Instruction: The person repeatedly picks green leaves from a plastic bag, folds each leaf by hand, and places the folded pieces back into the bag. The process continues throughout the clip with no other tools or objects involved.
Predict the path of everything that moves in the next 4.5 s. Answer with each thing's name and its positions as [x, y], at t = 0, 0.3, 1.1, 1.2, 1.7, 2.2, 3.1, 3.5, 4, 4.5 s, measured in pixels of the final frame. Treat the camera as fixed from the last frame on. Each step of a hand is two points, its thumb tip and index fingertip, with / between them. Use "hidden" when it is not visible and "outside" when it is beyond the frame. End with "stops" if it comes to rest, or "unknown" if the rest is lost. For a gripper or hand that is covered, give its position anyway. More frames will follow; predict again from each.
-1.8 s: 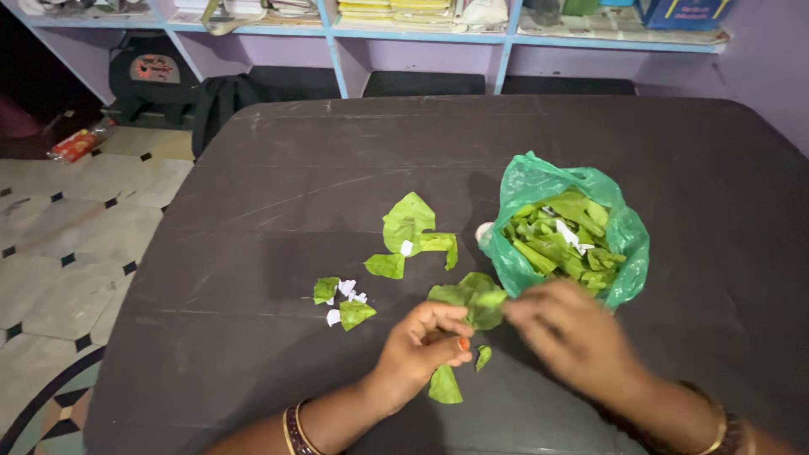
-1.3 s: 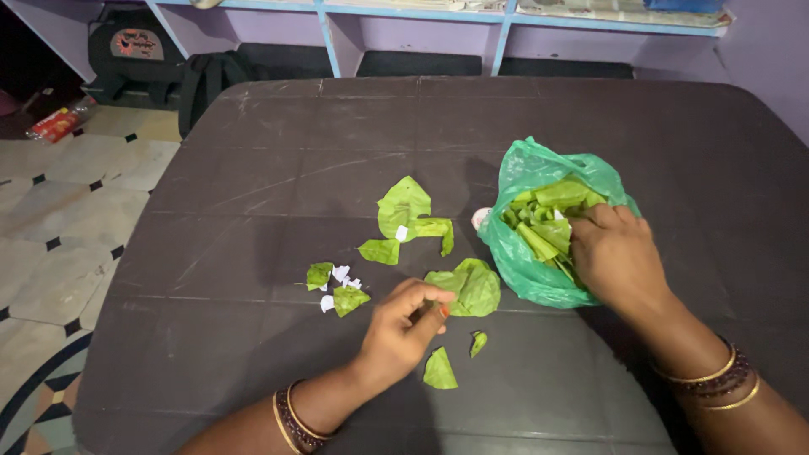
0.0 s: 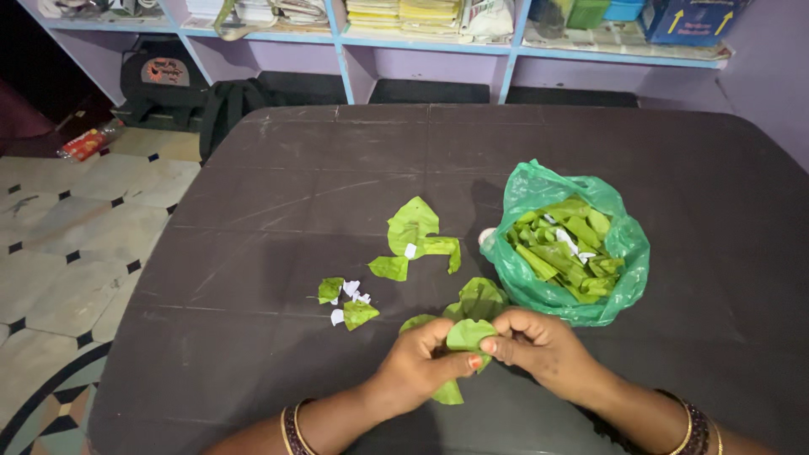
rounded pale green leaf: [469, 339] [475, 354] [471, 350] [469, 349] [470, 345] [471, 344] [483, 320] hidden hidden hidden
triangular green leaf piece: [447, 392] [447, 392] [447, 392] [447, 392] [447, 392] [447, 392] [447, 392] [447, 392] [447, 392] [464, 340]
left hand: [478, 359]/[478, 347] [477, 370]/[480, 366] [469, 346]/[479, 356] [470, 351]/[479, 355] [470, 344]/[476, 354] [469, 343]/[477, 353] [468, 345]/[477, 335] [449, 364]/[444, 340] [440, 362]/[435, 358] [455, 341]/[445, 336]
right hand: [488, 345]/[490, 348] [488, 347]/[481, 335] [491, 349]/[482, 332] [496, 356]/[482, 338] [494, 355]/[485, 334] [493, 353]/[487, 336] [511, 339]/[501, 320] [575, 249]/[562, 234] [554, 283]/[552, 268] [483, 351]/[479, 358]

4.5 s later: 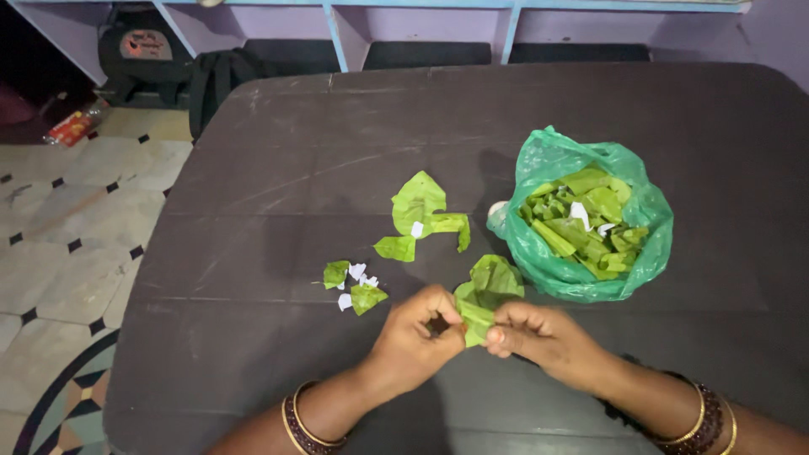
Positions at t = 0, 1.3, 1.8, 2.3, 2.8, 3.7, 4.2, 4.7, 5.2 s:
triangular green leaf piece: [474, 321] [476, 347] [478, 338] [478, 343] [479, 340] [481, 333] [481, 328] hidden hidden
left hand: [465, 327]/[455, 322] [482, 329]/[481, 340] [482, 331]/[482, 334] [475, 322]/[480, 331] [479, 324]/[480, 328] [473, 326]/[473, 314] [469, 330]/[479, 317] [481, 326]/[484, 312] [418, 279]/[420, 265]
right hand: [495, 335]/[490, 342] [490, 331]/[489, 323] [494, 327]/[490, 322] [494, 343]/[489, 329] [492, 338]/[492, 328] [493, 338]/[493, 329] [493, 334]/[493, 329] [592, 214]/[571, 195] [565, 213]/[561, 198]

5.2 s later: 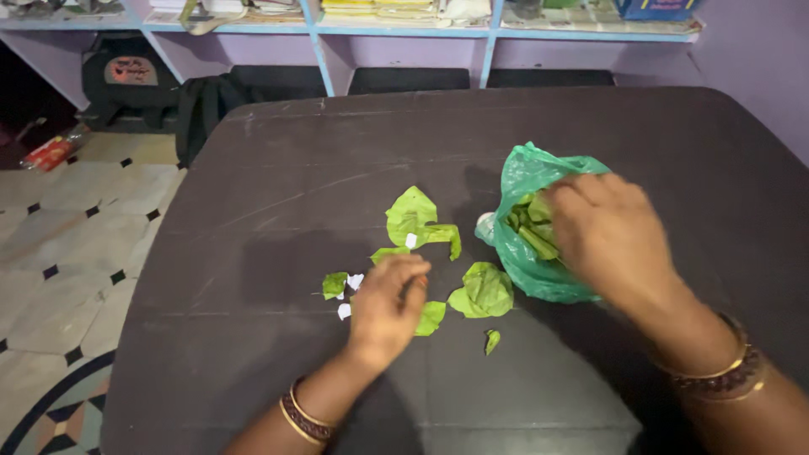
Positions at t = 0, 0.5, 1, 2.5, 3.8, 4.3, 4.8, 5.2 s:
large pointed green leaf: [411, 215] [398, 223] [447, 264] [466, 348] [458, 340] [456, 343] [457, 332] [459, 332]
left hand: [418, 281]/[420, 267] [403, 276]/[407, 264] [451, 312]/[445, 307] [472, 316]/[474, 331] [462, 313]/[460, 325] stops
right hand: [552, 216]/[548, 203] [412, 205]/[408, 187] [470, 263]/[478, 277] [475, 316]/[465, 305] [477, 319]/[474, 310] [475, 324]/[474, 316] [477, 323]/[477, 314] [474, 317]/[471, 315]

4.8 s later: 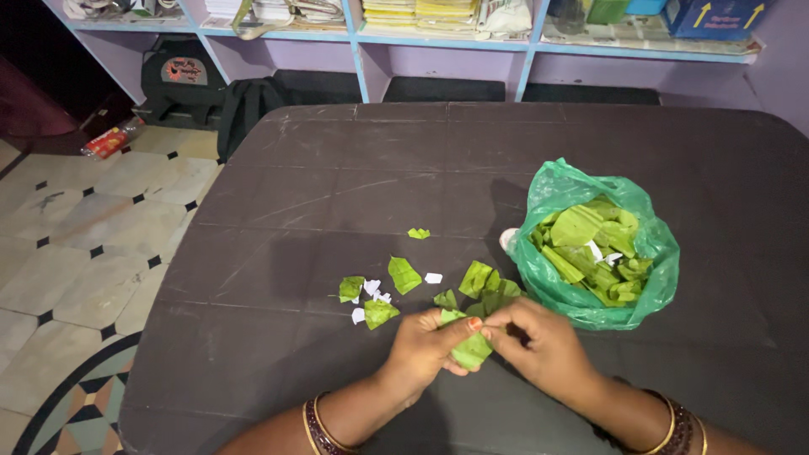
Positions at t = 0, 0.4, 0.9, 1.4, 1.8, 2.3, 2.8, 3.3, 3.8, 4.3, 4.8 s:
large pointed green leaf: [469, 344] [471, 344] [471, 339] [474, 333] [468, 319] [487, 309] hidden hidden hidden hidden hidden
small angular green leaf piece: [403, 274] [403, 274] [403, 274] [403, 274] [403, 274] [403, 274] [403, 274] [403, 274] [417, 271] [482, 336] [486, 348]
left hand: [473, 324]/[476, 334] [475, 325]/[476, 334] [474, 325]/[474, 337] [476, 322]/[476, 336] [475, 320]/[477, 323] [477, 333]/[478, 304] [502, 376]/[505, 354] [415, 286]/[421, 272] [417, 277]/[409, 269] [475, 350]/[470, 300] [484, 343]/[484, 346]
right hand: [490, 336]/[491, 327] [487, 330]/[484, 328] [486, 333]/[486, 328] [488, 332]/[489, 326] [492, 329]/[486, 322] [519, 323]/[515, 311] [591, 254]/[577, 231] [591, 261]/[579, 251] [487, 344]/[477, 326] [488, 335]/[485, 327] [488, 336]/[485, 325]

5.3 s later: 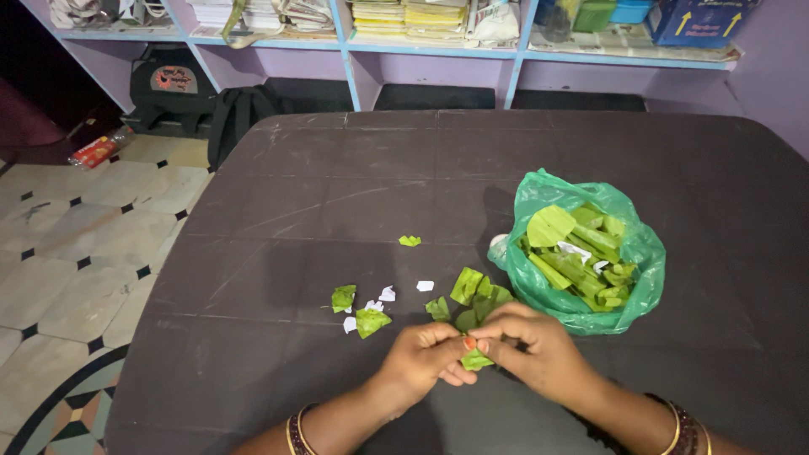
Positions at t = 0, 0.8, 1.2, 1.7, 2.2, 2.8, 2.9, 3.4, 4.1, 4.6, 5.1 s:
green plastic bag of leaves: [583, 255] [583, 255] [583, 255] [583, 255] [583, 255] [583, 255] [583, 255] [588, 247] [616, 248] stops
small angular green leaf piece: [477, 355] [472, 345] [509, 296] hidden hidden hidden hidden hidden hidden hidden hidden
round light green leaf: [550, 226] [550, 226] [550, 226] [583, 224] [619, 222] [629, 254] [639, 256] hidden hidden hidden hidden
broad wrinkled green leaf: [493, 301] [493, 301] [493, 301] [493, 301] [493, 301] [493, 301] [493, 301] [493, 301] [493, 301] [493, 301] [482, 317]
left hand: [468, 340]/[472, 352] [462, 334]/[468, 344] [471, 350]/[477, 319] [457, 336]/[463, 324] [452, 333]/[452, 306] [463, 332]/[462, 307] [468, 327]/[471, 303] [560, 188]/[545, 192] [570, 194]/[562, 160] [457, 326]/[464, 324] [466, 332]/[467, 318]
right hand: [487, 347]/[476, 332] [483, 350]/[472, 332] [533, 312]/[521, 296] [585, 258]/[571, 234] [497, 347]/[474, 311] [643, 250]/[646, 220] [642, 262]/[647, 232] [612, 261]/[609, 253] [591, 281]/[591, 265] [536, 327]/[528, 308] [493, 322]/[494, 311]

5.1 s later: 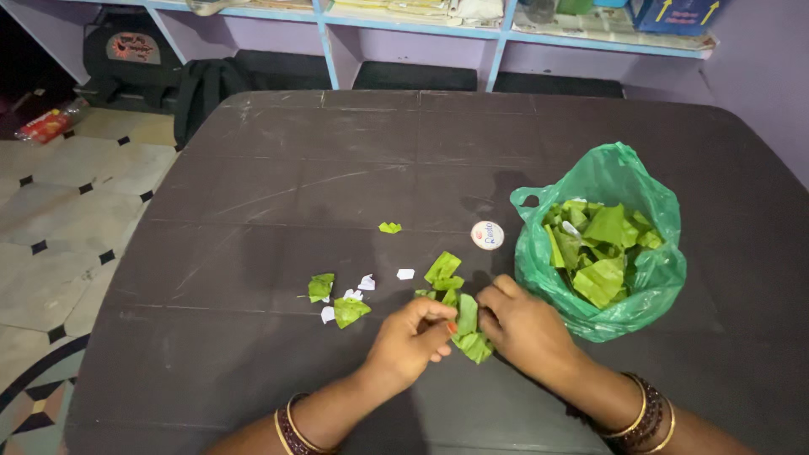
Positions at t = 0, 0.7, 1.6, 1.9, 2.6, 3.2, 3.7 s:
broad wrinkled green leaf: [469, 311] [464, 329] [458, 334] [465, 322] [605, 198] hidden hidden
left hand: [453, 326]/[454, 312] [452, 336]/[447, 340] [438, 324]/[447, 317] [446, 329]/[445, 320] [439, 319]/[451, 308] [443, 343]/[444, 298] [453, 344]/[439, 320]
right hand: [480, 316]/[481, 305] [475, 328]/[464, 312] [481, 327]/[464, 322] [471, 328]/[461, 313] [614, 225]/[607, 207] [482, 327]/[481, 302] [461, 328]/[464, 328]

